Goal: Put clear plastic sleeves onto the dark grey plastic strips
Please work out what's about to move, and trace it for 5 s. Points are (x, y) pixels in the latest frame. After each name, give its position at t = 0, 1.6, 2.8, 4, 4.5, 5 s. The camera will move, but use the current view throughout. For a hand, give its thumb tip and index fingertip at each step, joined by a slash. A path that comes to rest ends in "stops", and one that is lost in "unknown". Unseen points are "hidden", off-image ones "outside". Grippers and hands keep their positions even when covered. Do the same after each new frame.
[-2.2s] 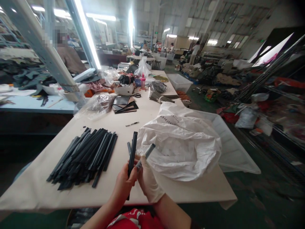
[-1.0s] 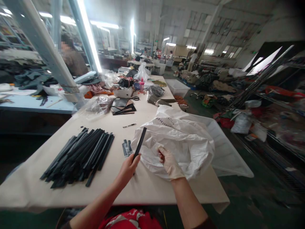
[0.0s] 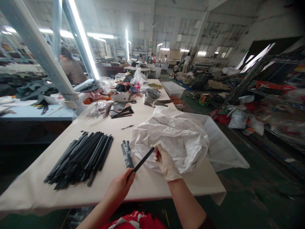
dark grey plastic strip: (139, 165) (114, 161) (117, 159) stops
dark grey plastic strip: hidden hidden hidden hidden (105, 147) (127, 158)
clear plastic sleeve: (156, 146) (115, 158) (118, 155) stops
clear plastic sleeve: hidden hidden (126, 177) (154, 166) (140, 149) (145, 144)
left hand: (133, 175)/(134, 178) (118, 158)/(118, 164) (131, 165)/(134, 156) (121, 147)/(121, 147) (109, 151)/(109, 152) (123, 168)/(123, 173)
right hand: (159, 144)/(155, 147) (142, 153)/(140, 153) (129, 171)/(128, 178) (159, 163)/(159, 168) (145, 146)/(146, 150) (148, 143)/(147, 147)

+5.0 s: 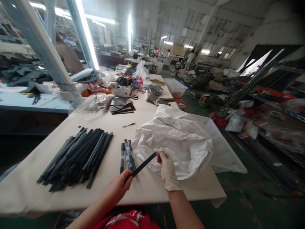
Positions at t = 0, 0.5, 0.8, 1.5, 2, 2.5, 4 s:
dark grey plastic strip: (140, 168) (151, 177) (148, 176) (123, 155) (124, 160) (124, 160) hidden
clear plastic sleeve: (159, 152) (158, 171) (151, 172) (123, 152) (124, 154) (124, 154) hidden
clear plastic sleeve: hidden hidden hidden (149, 165) (157, 165) (146, 169) (155, 155)
left hand: (132, 178)/(132, 182) (145, 178)/(143, 181) (143, 177)/(139, 183) (125, 155)/(124, 160) (156, 161)/(154, 159) (145, 169)/(145, 168) (135, 176)/(131, 179)
right hand: (160, 149)/(158, 153) (156, 167)/(148, 169) (158, 160)/(147, 160) (151, 161)/(148, 165) (160, 162)/(158, 164) (148, 166)/(147, 170) (160, 152)/(158, 157)

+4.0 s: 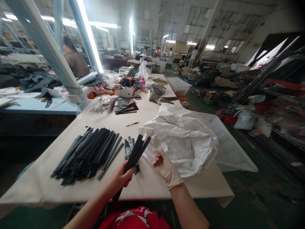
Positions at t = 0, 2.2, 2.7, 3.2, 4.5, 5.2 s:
dark grey plastic strip: (135, 160) (125, 157) (125, 159) hidden hidden hidden
dark grey plastic strip: hidden hidden hidden (134, 160) (142, 174) (148, 167)
bunch of dark grey plastic strips: (130, 164) (120, 159) (109, 156) (131, 168) (129, 175) (137, 171)
clear plastic sleeve: (156, 151) (126, 150) (126, 152) hidden hidden hidden
left hand: (136, 169)/(132, 172) (122, 152)/(122, 155) (112, 158)/(111, 159) (141, 157)/(141, 160) (139, 179)/(135, 179) (145, 174)/(142, 172)
right hand: (160, 148)/(159, 153) (142, 155)/(140, 157) (163, 154)/(165, 156) (168, 154)/(168, 158) (163, 153)/(160, 157) (150, 163)/(151, 171)

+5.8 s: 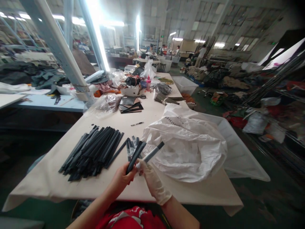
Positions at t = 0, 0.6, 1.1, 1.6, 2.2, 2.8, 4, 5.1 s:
dark grey plastic strip: (144, 160) (133, 150) (132, 159) (132, 159) hidden hidden hidden hidden
bunch of dark grey plastic strips: (131, 166) (128, 157) (131, 159) (162, 174) (157, 173) (161, 176) (160, 168) (110, 160)
clear plastic sleeve: (150, 155) (134, 147) hidden hidden hidden hidden hidden hidden
clear plastic sleeve: hidden hidden (171, 152) (166, 172) (165, 175) (168, 181) (162, 184) (113, 178)
left hand: (138, 168)/(136, 169) (133, 151)/(132, 155) (140, 155)/(138, 159) (174, 162)/(170, 167) (169, 170)/(165, 170) (170, 176)/(168, 175) (157, 171)/(165, 171) (113, 164)/(116, 163)
right hand: (147, 156)/(138, 157) (162, 151)/(160, 152) (172, 151)/(171, 153) (168, 184)/(164, 173) (171, 165)/(165, 162) (173, 170)/(166, 166) (170, 184)/(162, 195) (95, 195)/(99, 196)

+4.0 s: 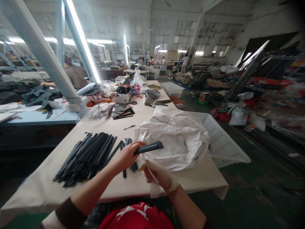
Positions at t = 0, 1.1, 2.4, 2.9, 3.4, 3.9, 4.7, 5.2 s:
bunch of dark grey plastic strips: (141, 150) (101, 152) (121, 164) (126, 160) (117, 160) (118, 156) (109, 150) (117, 159)
clear plastic sleeve: (144, 164) (104, 166) (143, 150) (137, 151) (126, 155) (124, 152) (125, 149) hidden
left hand: (138, 152)/(144, 152) (103, 155)/(106, 153) (126, 163)/(122, 169) (130, 160)/(128, 164) (119, 161)/(117, 167) (122, 151)/(122, 157) (112, 150)/(113, 150) (126, 154)/(123, 155)
right hand: (148, 159)/(144, 170) (88, 174)/(92, 177) (136, 151)/(138, 158) (135, 148)/(138, 156) unknown

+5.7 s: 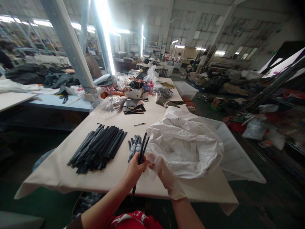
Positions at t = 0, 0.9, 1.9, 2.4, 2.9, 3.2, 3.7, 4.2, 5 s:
bunch of dark grey plastic strips: (140, 162) (135, 163) (131, 153) hidden hidden hidden hidden hidden hidden
dark grey plastic strip: hidden hidden hidden (138, 158) (144, 165) (142, 166) (144, 162) (139, 157) (136, 152)
clear plastic sleeve: (152, 160) (147, 156) (137, 148) (136, 152) (136, 152) (136, 152) hidden hidden hidden
clear plastic sleeve: hidden hidden hidden (150, 151) (157, 149) (149, 157) (149, 157) (139, 157) (136, 150)
left hand: (150, 160)/(144, 161) (140, 166)/(137, 171) (135, 150)/(135, 155) (148, 153)/(145, 157) (147, 166)/(147, 174) (144, 168)/(144, 177) (141, 165)/(137, 173) (136, 159)/(135, 166) (117, 143)/(118, 140)
right hand: (158, 157)/(152, 156) (145, 154)/(148, 160) unknown

